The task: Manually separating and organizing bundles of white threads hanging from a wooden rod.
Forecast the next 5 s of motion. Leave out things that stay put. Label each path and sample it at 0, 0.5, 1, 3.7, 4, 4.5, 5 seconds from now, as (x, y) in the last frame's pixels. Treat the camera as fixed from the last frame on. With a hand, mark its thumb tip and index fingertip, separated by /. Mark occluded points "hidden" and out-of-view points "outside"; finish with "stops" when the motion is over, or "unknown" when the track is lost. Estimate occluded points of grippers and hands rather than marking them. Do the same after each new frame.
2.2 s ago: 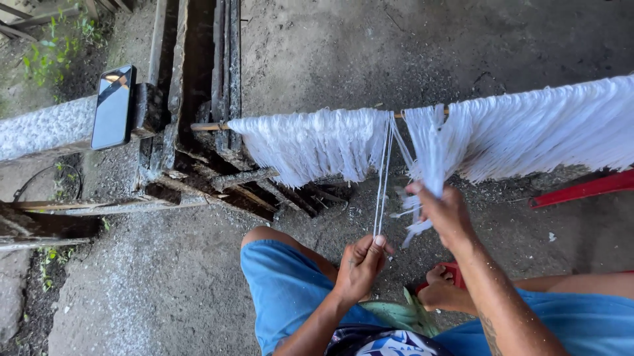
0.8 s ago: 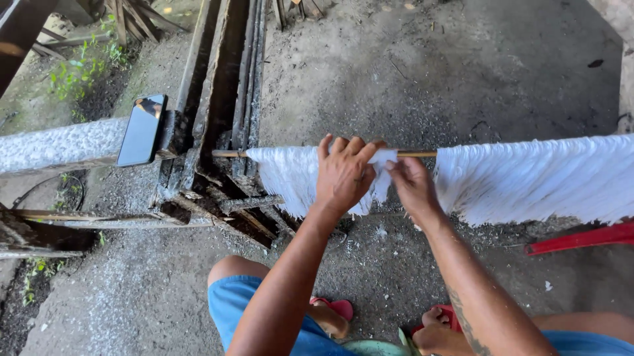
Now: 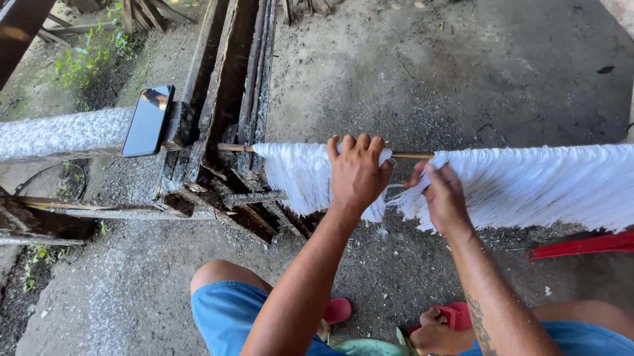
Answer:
small bunch of white threads: (426, 183) (427, 198) (446, 217) hidden (474, 239) (419, 223) (411, 219)
wide bundle of white threads: (317, 174) (331, 180) (325, 177) (329, 183) stops
left hand: (386, 165)/(379, 151) (418, 211)/(422, 186) (390, 215)/(397, 209) outside (472, 269)/(464, 255) (438, 265)/(430, 267) (421, 266)/(414, 261)
right hand: (430, 164)/(419, 167) (409, 225)/(397, 230) (442, 254)/(428, 261) (480, 293)/(477, 302) (456, 292)/(443, 302) (430, 252)/(427, 254) (427, 256)/(425, 256)

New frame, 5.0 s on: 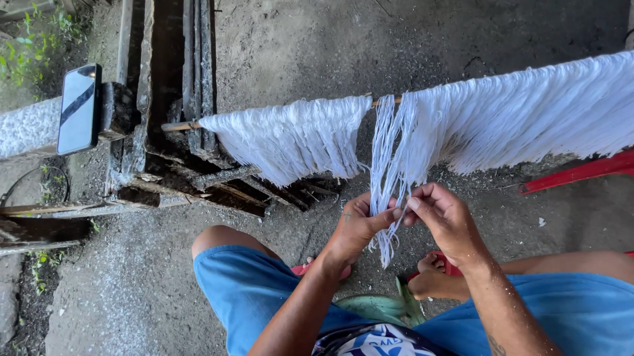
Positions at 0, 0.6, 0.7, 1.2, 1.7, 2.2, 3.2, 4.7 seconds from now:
left hand: (404, 212)/(397, 207) (391, 218)/(387, 224) (396, 220)/(391, 220) (397, 217)/(392, 214) (401, 221)/(396, 223) (394, 196)/(391, 196) (393, 212)/(390, 216) (379, 201)/(380, 207)
right hand: (410, 201)/(408, 201) (412, 199)/(409, 181) (400, 199)/(390, 195) (393, 200)/(390, 203) (394, 193)/(394, 194) (392, 191)/(390, 197) (416, 198)/(412, 204) (393, 193)/(394, 197)

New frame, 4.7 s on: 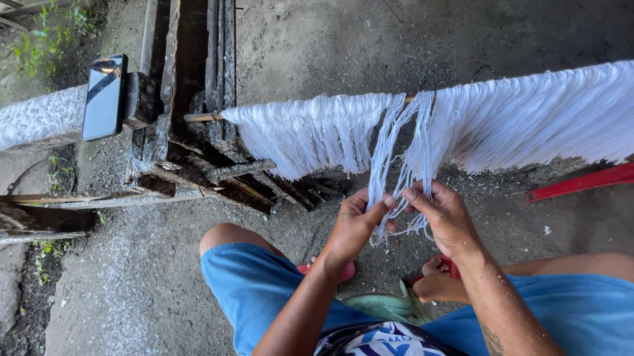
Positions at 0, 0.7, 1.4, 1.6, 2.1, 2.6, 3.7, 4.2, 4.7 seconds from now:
left hand: (395, 197)/(395, 203) (401, 213)/(394, 214) (395, 203)/(394, 216) (387, 183)/(389, 190) (394, 201)/(390, 197) (396, 207)/(393, 204) (386, 204)/(386, 208) (384, 228)/(381, 231) (374, 190)/(382, 198)
right hand: (407, 191)/(408, 194) (395, 205)/(394, 204) (400, 176)/(402, 183) (400, 174)/(396, 171) (391, 193)/(391, 187) (409, 177)/(401, 177) (410, 199)/(414, 200) (398, 195)/(400, 190) (387, 187)/(388, 186)

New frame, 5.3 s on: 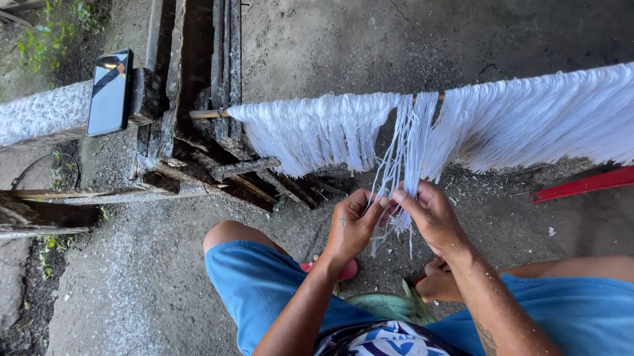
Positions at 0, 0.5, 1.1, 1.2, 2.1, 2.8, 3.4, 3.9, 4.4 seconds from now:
small bunch of white threads: (413, 158) (416, 160) (419, 160) (422, 164) (459, 141) hidden hidden hidden hidden
small bunch of white threads: hidden hidden hidden hidden hidden (437, 129) (455, 125) (443, 145) (436, 146)
left hand: (387, 198)/(385, 209) (390, 207)/(388, 218) (371, 198)/(378, 209) (365, 206)/(374, 217) (365, 148)/(365, 137) (373, 123)/(382, 93) (371, 123)/(372, 102) (421, 176)/(434, 157) (390, 171)/(394, 173)
right hand: (391, 191)/(390, 194) (413, 178)/(405, 174) (421, 187)/(421, 191) (429, 185)/(429, 187) (478, 204)/(501, 190) (438, 102)/(433, 100) (434, 115)/(434, 132) (399, 157)/(399, 163) (419, 150)/(427, 172)

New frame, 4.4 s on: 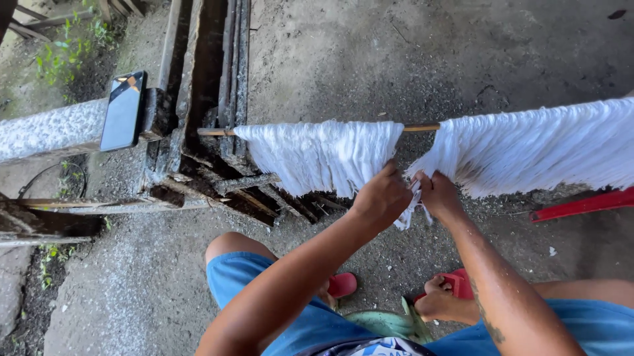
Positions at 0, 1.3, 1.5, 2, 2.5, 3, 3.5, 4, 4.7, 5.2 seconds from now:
small bunch of white threads: (434, 166) (431, 181) (426, 176) (423, 182) (426, 181) (405, 178) (416, 183) (401, 167) (392, 179) (417, 182)
left hand: (389, 189)/(393, 191) (433, 212)/(421, 207) (407, 187)/(406, 188) (415, 211)/(414, 215) (438, 205)/(436, 212) (405, 200)/(406, 203) (422, 228)/(417, 229) (378, 207)/(377, 210) (381, 208)/(386, 217) (422, 223)/(416, 225)
right hand: (418, 169)/(426, 190) (433, 194)/(432, 195) (455, 193)/(452, 196) (435, 214)/(433, 216) (435, 215)/(431, 222) (439, 218)/(433, 219) (421, 225)/(419, 224) (480, 232)/(463, 224) (462, 217)/(457, 217) (425, 233)/(425, 236)

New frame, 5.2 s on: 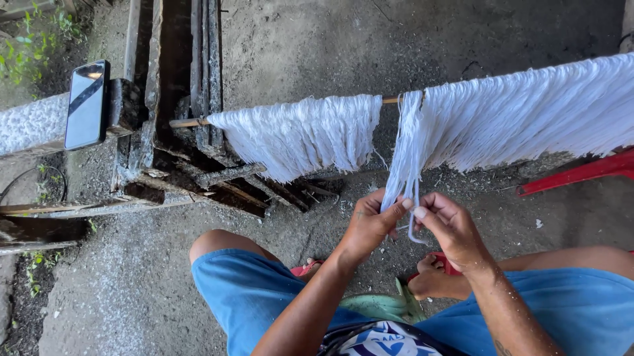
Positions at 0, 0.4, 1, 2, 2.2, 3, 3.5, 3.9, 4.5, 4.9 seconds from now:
small bunch of white threads: (404, 160) (403, 159) (405, 156) (397, 149) (380, 157) (395, 151) (395, 153) (401, 152) (406, 158) (406, 157)
left hand: (411, 202)/(406, 204) (406, 196)/(405, 198) (411, 195)/(407, 201) (408, 180)/(405, 181) (383, 186)/(392, 179) (380, 183)/(380, 198) (393, 191)/(390, 192) (403, 210)/(400, 218) (350, 177)/(355, 183) (404, 195)/(401, 189)
right hand: (415, 212)/(415, 215) (423, 209)/(421, 213) (416, 209)/(413, 218) (413, 176)/(411, 177) (429, 170)/(429, 171) (406, 179)/(401, 173) (399, 182)/(399, 182) (402, 183)/(400, 181) (416, 185)/(416, 186) (397, 202)/(401, 192)

